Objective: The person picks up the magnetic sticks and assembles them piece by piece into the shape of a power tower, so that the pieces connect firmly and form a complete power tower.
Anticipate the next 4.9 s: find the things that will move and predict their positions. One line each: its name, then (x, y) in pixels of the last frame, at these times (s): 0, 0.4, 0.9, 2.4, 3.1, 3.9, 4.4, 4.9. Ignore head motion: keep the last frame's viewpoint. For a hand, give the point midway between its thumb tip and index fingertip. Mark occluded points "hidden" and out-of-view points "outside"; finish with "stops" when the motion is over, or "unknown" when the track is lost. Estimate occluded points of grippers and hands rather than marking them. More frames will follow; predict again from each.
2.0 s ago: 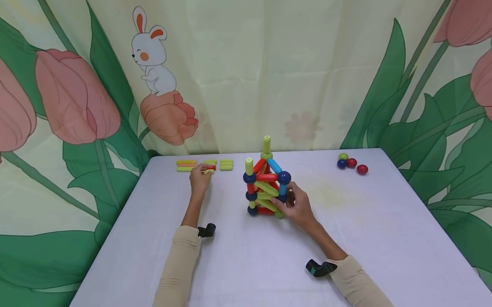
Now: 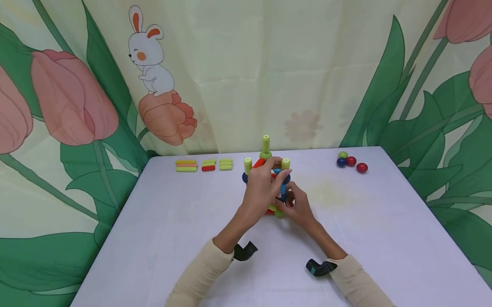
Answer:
red ball: (362, 168) (362, 168) (361, 167) (285, 125) (262, 130) (250, 134) stops
dark blue ball: (341, 162) (341, 162) (341, 162) (341, 162) (341, 162) (340, 162) (340, 162) (329, 167)
left hand: (290, 168) (281, 174) (235, 168) (258, 175) (258, 175) (258, 177) (258, 179) (263, 185)
right hand: (281, 197) (294, 187) (361, 160) (290, 125) (270, 129) (340, 146) (343, 161) (333, 166)

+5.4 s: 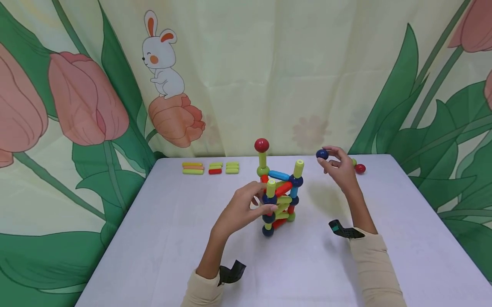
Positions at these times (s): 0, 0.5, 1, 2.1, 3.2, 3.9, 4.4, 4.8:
dark blue ball: (322, 154) (304, 151) (301, 155) (278, 141) stops
red ball: (361, 169) (361, 169) (361, 169) (360, 168) (325, 145) (307, 159) (302, 164) (302, 164)
left hand: (277, 201) (286, 209) (261, 177) (278, 190) (282, 192) (278, 191) (236, 176) (195, 175)
right hand: (325, 153) (309, 151) (308, 154) (364, 166) (330, 144) (307, 168) (299, 181) (295, 186)

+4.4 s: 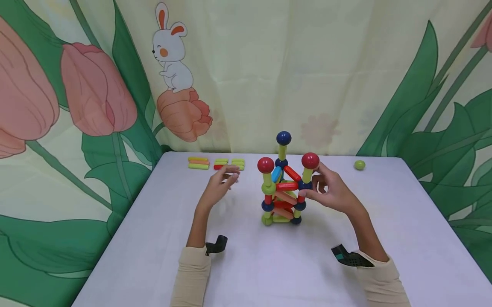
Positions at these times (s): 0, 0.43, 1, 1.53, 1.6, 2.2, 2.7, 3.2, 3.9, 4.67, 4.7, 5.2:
long green stick: (198, 166) (199, 167) (199, 167) (202, 174) (206, 171) (263, 151) (273, 158) (278, 161) (278, 162) (285, 173) stops
left hand: (241, 173) (201, 171) (196, 170) (202, 178) (207, 175) (265, 163) (272, 166) (277, 166) (292, 145) (247, 146) (243, 148) (202, 166)
right hand: (305, 181) (302, 186) (300, 190) (298, 190) (298, 191) (297, 190) (299, 190) (302, 188) (304, 186) (309, 177) (309, 176) (308, 170)

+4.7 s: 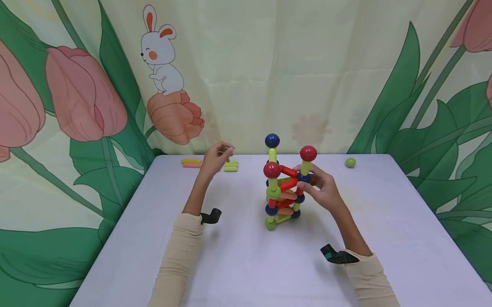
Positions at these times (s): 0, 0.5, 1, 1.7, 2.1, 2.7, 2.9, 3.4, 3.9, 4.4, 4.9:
magnetic stick tower: (285, 193) (282, 189) (276, 190) (276, 187) (277, 187) (276, 187) (277, 187) (276, 187) (276, 187) (277, 186) (283, 186)
long pink stick: (192, 165) (194, 165) (194, 172) (249, 149) (264, 146) (272, 151) stops
left hand: (235, 149) (195, 168) (194, 172) (252, 149) (265, 155) (267, 162) (267, 162) (267, 162) (233, 159) (197, 168) (198, 166)
right hand: (300, 175) (299, 169) (289, 164) (290, 158) (289, 157) (288, 155) (288, 155) (289, 154) (301, 161) (290, 171) (296, 169)

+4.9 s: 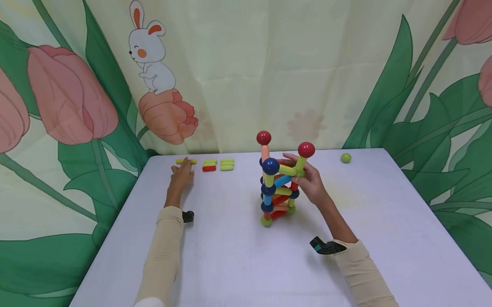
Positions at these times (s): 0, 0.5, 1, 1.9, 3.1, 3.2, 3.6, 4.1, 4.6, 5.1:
long yellow stick: (186, 161) (187, 163) (184, 167) (270, 140) (283, 147) (283, 147) (284, 148) (291, 152) stops
left hand: (193, 166) (188, 167) (185, 168) (271, 138) (283, 146) (283, 146) (281, 142) (220, 158) (213, 169) (218, 168)
right hand: (291, 168) (297, 162) (296, 159) (300, 156) (302, 149) (301, 149) (299, 152) (297, 166) (299, 170) (300, 171)

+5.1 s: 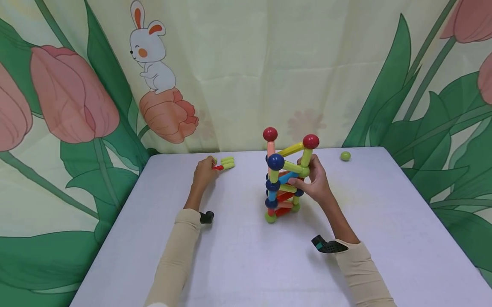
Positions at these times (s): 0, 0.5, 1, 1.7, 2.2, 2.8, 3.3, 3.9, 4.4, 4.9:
short red stick: (218, 168) (222, 157) (217, 171) (248, 136) (268, 143) (271, 146) (268, 144) (268, 144) (268, 144) hidden
short green stick: (229, 165) (233, 165) (227, 176) (227, 176) hidden hidden hidden (229, 178) (244, 139) (277, 143)
left hand: (219, 167) (227, 157) (222, 171) (253, 137) (268, 139) (272, 144) (258, 142) (231, 180) (248, 144) (280, 146)

